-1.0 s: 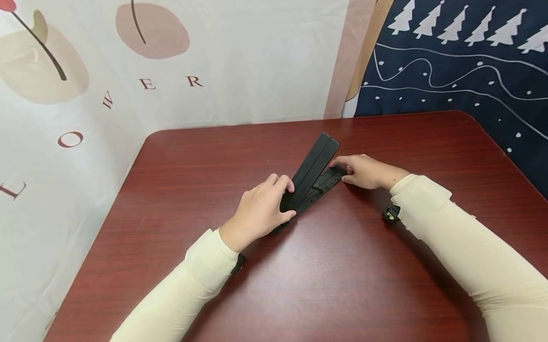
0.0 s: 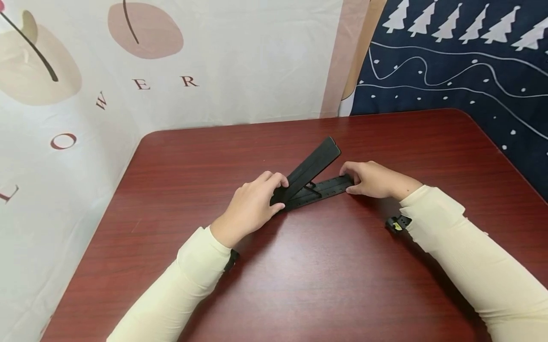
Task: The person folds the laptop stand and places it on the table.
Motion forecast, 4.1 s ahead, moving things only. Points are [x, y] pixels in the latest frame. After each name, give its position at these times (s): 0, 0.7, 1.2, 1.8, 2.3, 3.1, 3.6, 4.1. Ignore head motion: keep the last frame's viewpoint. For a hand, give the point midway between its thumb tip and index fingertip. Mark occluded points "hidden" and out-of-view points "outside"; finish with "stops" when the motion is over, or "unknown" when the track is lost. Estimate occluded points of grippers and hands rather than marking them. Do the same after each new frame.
black folding laptop stand: [307, 182] [308, 184] [309, 182] [311, 180] [312, 182] [311, 187] [311, 191] [312, 196]
left hand: [277, 197] [277, 197] [275, 194] [272, 186] [270, 182] [272, 179] [274, 176] [280, 175]
right hand: [337, 184] [342, 189] [342, 189] [344, 194] [344, 205] [339, 221] [335, 229] [335, 234]

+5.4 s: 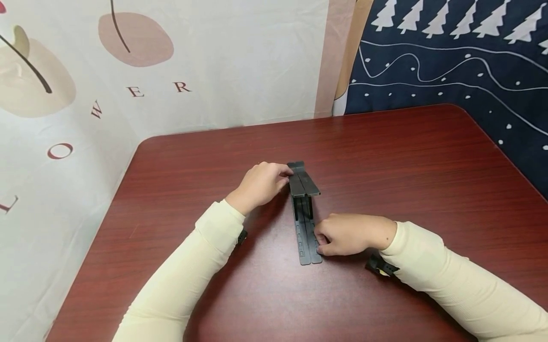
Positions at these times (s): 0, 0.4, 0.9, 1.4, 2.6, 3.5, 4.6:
right hand: [318, 251] [318, 244] [315, 205] [308, 183] stops

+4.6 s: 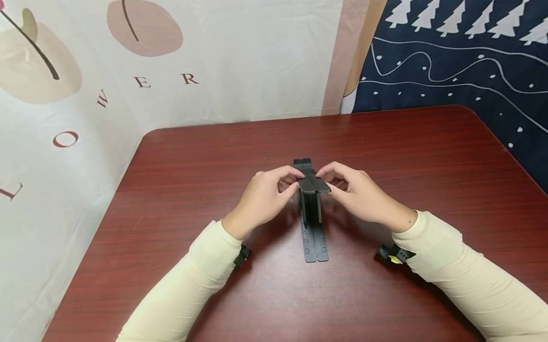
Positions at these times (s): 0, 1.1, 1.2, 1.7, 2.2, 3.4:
left hand: [293, 182] [295, 193] [295, 193] [298, 201] [298, 207] [298, 216]
right hand: [315, 183] [313, 190] [312, 192] [310, 202] [310, 207] [307, 216]

